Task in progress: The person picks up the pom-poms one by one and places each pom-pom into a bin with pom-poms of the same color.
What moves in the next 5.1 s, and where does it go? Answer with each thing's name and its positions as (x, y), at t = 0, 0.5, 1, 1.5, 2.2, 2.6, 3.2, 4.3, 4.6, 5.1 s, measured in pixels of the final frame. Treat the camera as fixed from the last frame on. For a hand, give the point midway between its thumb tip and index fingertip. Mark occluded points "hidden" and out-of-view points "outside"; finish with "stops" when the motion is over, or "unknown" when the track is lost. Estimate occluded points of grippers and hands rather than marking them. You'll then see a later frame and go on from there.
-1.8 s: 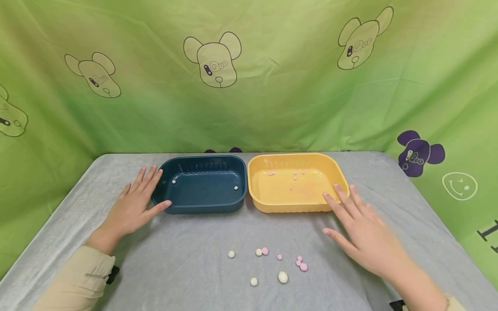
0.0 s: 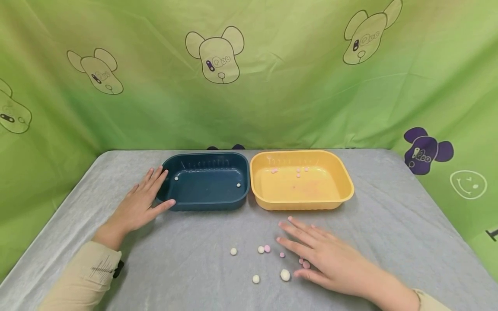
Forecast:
large white pom-pom: (285, 275) (285, 275) (285, 275) (285, 275) (287, 274) (289, 271) (291, 263) (273, 254) (268, 249) (259, 242)
right hand: (297, 257) (296, 276) (294, 283) (294, 284) (296, 281) (298, 277) (300, 268) (283, 257) (279, 253) (272, 246)

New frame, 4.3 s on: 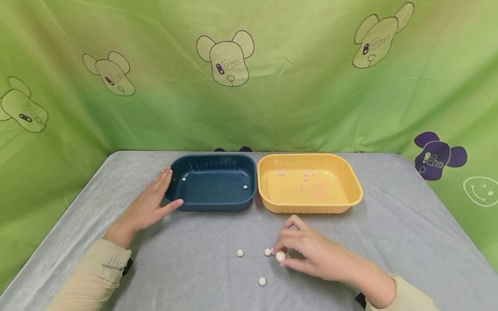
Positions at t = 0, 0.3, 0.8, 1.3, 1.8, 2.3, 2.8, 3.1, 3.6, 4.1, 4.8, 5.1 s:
large white pom-pom: (280, 257) (275, 251) (266, 244) (255, 236) (248, 229) (245, 220) (241, 212) (238, 204) (236, 196) (237, 188) (238, 179) (238, 178)
right hand: (291, 259) (286, 255) (279, 248) (267, 241) (259, 234) (256, 225) (251, 217) (249, 209) (247, 200) (247, 191) (249, 182) (250, 180)

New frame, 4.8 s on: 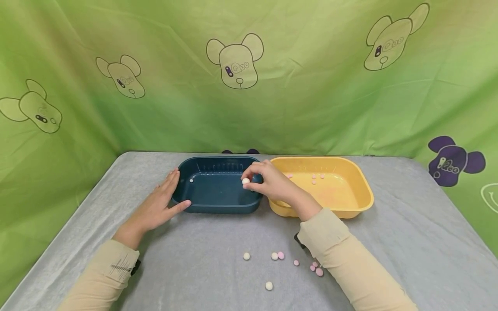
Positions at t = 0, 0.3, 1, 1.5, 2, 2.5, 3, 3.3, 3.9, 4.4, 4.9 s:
large white pom-pom: (246, 181) (246, 180) (248, 180) (252, 199) stops
right hand: (257, 185) (257, 183) (259, 182) (259, 181) (258, 180) (261, 180) (260, 182) (260, 186) (260, 195) (258, 203) (253, 214)

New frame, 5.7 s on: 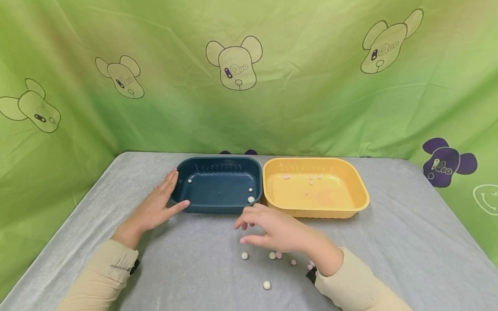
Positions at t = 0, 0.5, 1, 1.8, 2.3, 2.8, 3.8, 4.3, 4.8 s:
right hand: (251, 236) (253, 246) (251, 251) (253, 255) (255, 259) (259, 261) stops

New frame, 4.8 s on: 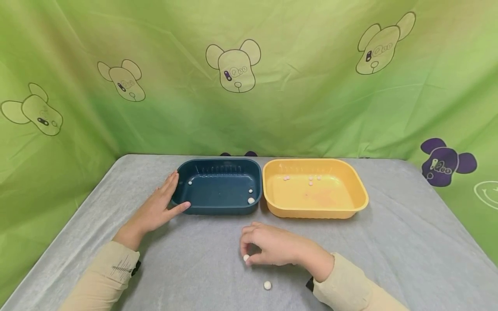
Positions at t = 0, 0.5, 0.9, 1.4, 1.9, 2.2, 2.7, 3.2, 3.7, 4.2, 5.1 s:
medium white pom-pom: (246, 257) (245, 252) (244, 247) (239, 234) (240, 225) (241, 221) (245, 210) (246, 207) (244, 200) (244, 192) (247, 184)
right hand: (259, 261) (258, 257) (256, 249) (252, 236) (253, 228) (254, 224) (258, 214) (258, 209) (255, 202) (257, 194) (259, 185)

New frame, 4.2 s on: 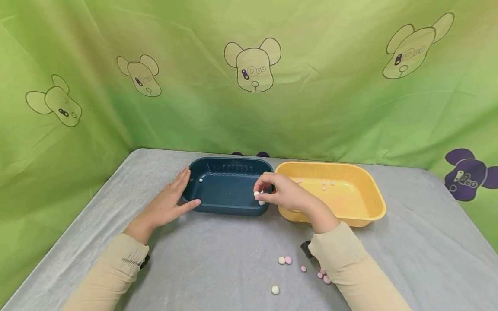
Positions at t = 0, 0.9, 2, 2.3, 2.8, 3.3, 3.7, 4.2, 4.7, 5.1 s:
medium white pom-pom: (257, 194) (259, 185) (223, 182) stops
right hand: (269, 196) (272, 187) (271, 187) (274, 187) (279, 189) (280, 194) (282, 203) (280, 215) (278, 227) (276, 240)

